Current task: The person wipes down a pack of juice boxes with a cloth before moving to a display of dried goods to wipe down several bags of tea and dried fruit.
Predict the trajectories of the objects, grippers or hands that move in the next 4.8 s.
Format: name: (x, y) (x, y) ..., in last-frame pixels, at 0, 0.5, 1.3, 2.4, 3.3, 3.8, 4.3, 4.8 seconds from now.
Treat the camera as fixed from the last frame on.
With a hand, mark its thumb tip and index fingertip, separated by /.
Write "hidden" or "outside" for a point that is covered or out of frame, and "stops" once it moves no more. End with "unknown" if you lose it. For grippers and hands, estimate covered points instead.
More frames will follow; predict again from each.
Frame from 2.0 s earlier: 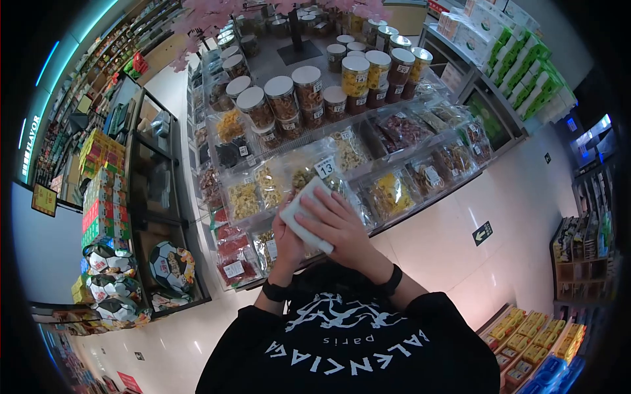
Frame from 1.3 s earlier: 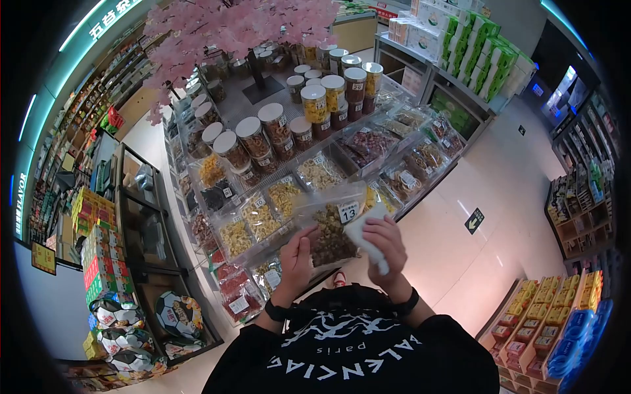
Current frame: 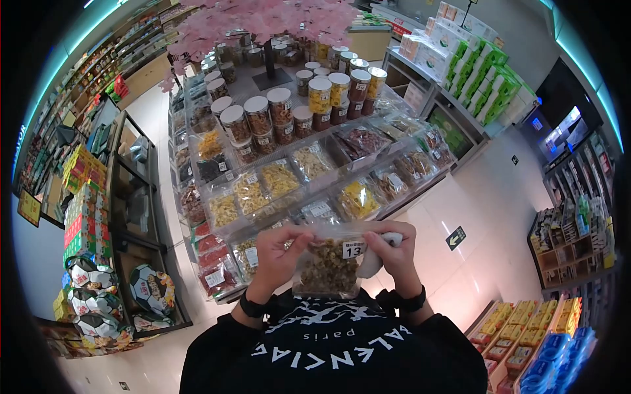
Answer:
white folded cloth: (375, 256) (384, 268) (357, 258) (305, 236) (343, 208) (310, 206) (314, 211) (293, 227)
clear bag of greenish-brown dried buds: (329, 262) (337, 271) (327, 255) (309, 208) (305, 194) (271, 204) (288, 206) (292, 219)
left hand: (308, 235)/(314, 233) (334, 249)/(334, 245) (331, 254)/(331, 250) (277, 203)/(294, 193) (301, 220)/(277, 189) (243, 211)/(284, 196) (257, 211)/(288, 195) (274, 218)/(291, 214)
right hand: (366, 236)/(365, 234) (373, 252)/(372, 245) (347, 256)/(346, 250) (315, 254)/(302, 239) (332, 219)/(334, 202) (311, 230)/(301, 209) (314, 231)/(306, 209) (306, 240)/(290, 225)

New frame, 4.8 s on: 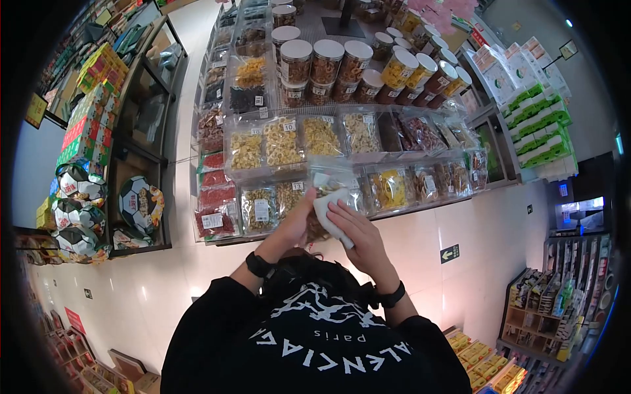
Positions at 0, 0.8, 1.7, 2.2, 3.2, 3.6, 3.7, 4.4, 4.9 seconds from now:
white folded cloth: (334, 216) (381, 205) (425, 178) (450, 188) (441, 186) (448, 163) (451, 153) (435, 166) (435, 169)
clear bag of greenish-brown dried buds: (329, 197) (301, 192) (295, 201) stops
clear bag of pale tea with large 11.8 label: (345, 195) (345, 195) (345, 195) (345, 195) (351, 196) (379, 187) (392, 181) (430, 164) (411, 160)
left hand: (311, 191)/(329, 191) (302, 205)/(306, 185) (296, 203)/(279, 197) (347, 206)/(325, 196) (333, 206)/(335, 208) (354, 205)/(355, 209) (369, 199)/(371, 201) (412, 187)/(413, 187) (384, 180)/(389, 183)
right hand: (343, 234)/(333, 213) (390, 214)/(387, 197) (434, 188)/(428, 172) (457, 196)/(453, 181) (449, 195)/(445, 180) (451, 171)/(453, 159) (451, 165)/(457, 153) (436, 184)/(445, 173) (432, 176)/(431, 165)

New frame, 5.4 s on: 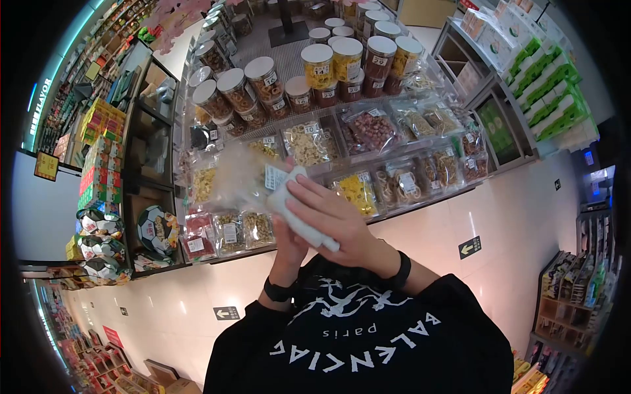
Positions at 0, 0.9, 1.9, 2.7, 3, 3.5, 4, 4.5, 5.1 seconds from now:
white folded cloth: (297, 209) (337, 186) (367, 178) (390, 173) (422, 163) (354, 243) (388, 227) (399, 216) (376, 210)
clear bag of pale tea with large 11.8 label: (258, 179) (298, 187) (335, 191) (356, 210) (353, 201) (305, 195) (309, 219) (308, 209) (304, 211)
left hand: (268, 211)/(275, 168) (282, 212)/(299, 178) (360, 222)/(323, 173) (332, 203)/(337, 193) (326, 197)/(335, 191) (278, 198)/(288, 191) (291, 217)/(297, 222) (293, 202)/(295, 206) (349, 206)/(334, 198)
right hand: (307, 226)/(299, 192) (332, 213)/(330, 167) (361, 192)/(361, 162) (382, 180)/(377, 169) (420, 167)/(421, 152) (357, 249)/(344, 238) (392, 227)/(387, 217) (402, 214)/(399, 205) (375, 204)/(373, 200)

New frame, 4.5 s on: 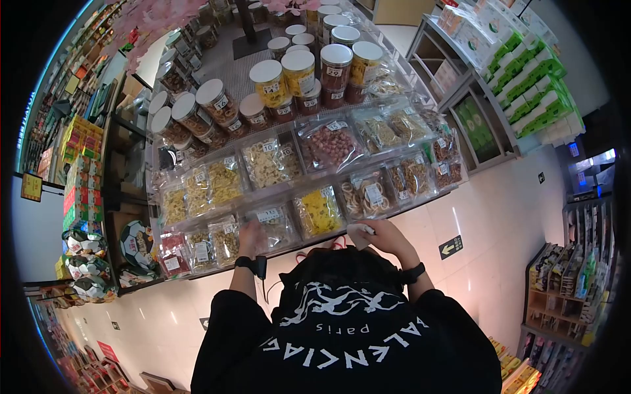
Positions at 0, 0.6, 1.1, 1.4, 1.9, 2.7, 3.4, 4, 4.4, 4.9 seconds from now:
white folded cloth: (359, 234) (339, 226) (354, 232) (370, 232) (417, 290) (440, 342) (467, 335) (443, 387) outside outside
clear bag of yellow dried flowers: (318, 212) (321, 204) (333, 216) (350, 250) (401, 311) (442, 318) (457, 350) outside (424, 375) (403, 363)
left hand: (257, 221)/(260, 224) (312, 222)/(298, 214) (329, 232)/(324, 224) (346, 253)/(344, 241) (383, 308)/(380, 290) (420, 324)/(421, 309) (442, 358)/(434, 350) outside/(433, 367) (417, 387)/(432, 359) (394, 388)/(396, 357)
right hand: (362, 233)/(359, 223) (337, 220)/(337, 215) (356, 222)/(352, 218) (372, 250)/(368, 232) (408, 306)/(409, 294) (439, 347)/(438, 349) (466, 335)/(459, 327) (445, 386)/(441, 393) outside outside

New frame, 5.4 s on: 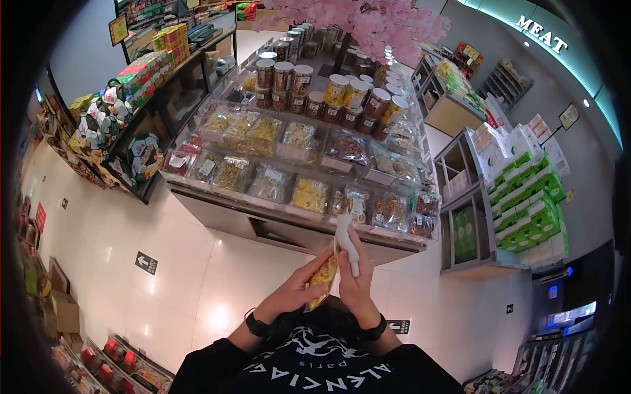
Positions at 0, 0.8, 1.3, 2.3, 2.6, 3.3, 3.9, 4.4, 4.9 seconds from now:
white folded cloth: (346, 241) (333, 160) (349, 162) (371, 216) (374, 207) (421, 211) (416, 168) (438, 164) (428, 177)
clear bag of yellow dried flowers: (323, 273) (339, 100) (340, 117) (329, 157) (345, 145) (379, 164) stops
clear bag of dried lemon slices: (356, 205) (356, 205) (356, 205) (356, 205) (356, 205) (360, 205) (395, 188) (412, 179) (406, 150)
left hand: (326, 286)/(328, 249) (297, 153)/(300, 158) (320, 169)/(319, 168) (305, 196)/(301, 180) (326, 190)/(325, 182) (360, 207)/(351, 212) (393, 193)/(386, 186) (409, 190)/(403, 179) (410, 165)/(399, 153)
right hand: (341, 253)/(347, 230) (331, 161)/(330, 159) (349, 160)/(348, 164) (376, 212)/(378, 215) (378, 205)/(381, 205) (424, 206)/(421, 207) (418, 179)/(421, 165) (434, 176)/(437, 161) (429, 194)/(429, 176)

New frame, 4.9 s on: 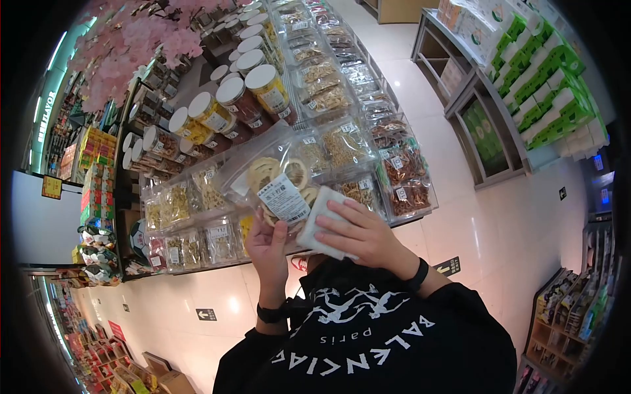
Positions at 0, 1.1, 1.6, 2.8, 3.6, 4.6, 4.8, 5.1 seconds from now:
white folded cloth: (326, 224) (310, 234) (305, 242) (325, 205) (376, 204) (371, 237) (365, 237) (364, 235)
clear bag of dried lemon slices: (276, 187) (270, 210) (296, 196) (328, 243) (330, 210) (338, 247) (324, 243) (303, 222)
left hand: (283, 223)/(267, 201) (268, 250)/(289, 186) (274, 215)/(314, 179) (330, 240)/(328, 206) (353, 228)/(325, 189) (324, 244)/(323, 237) (314, 241)/(313, 239) (301, 232)/(297, 230)
right hand: (340, 248)/(319, 232) (326, 260)/(309, 239) (326, 268)/(299, 260) (342, 234)/(320, 209) (356, 204)/(354, 195) (359, 215)/(356, 217) (359, 215)/(356, 214) (362, 213)/(358, 211)

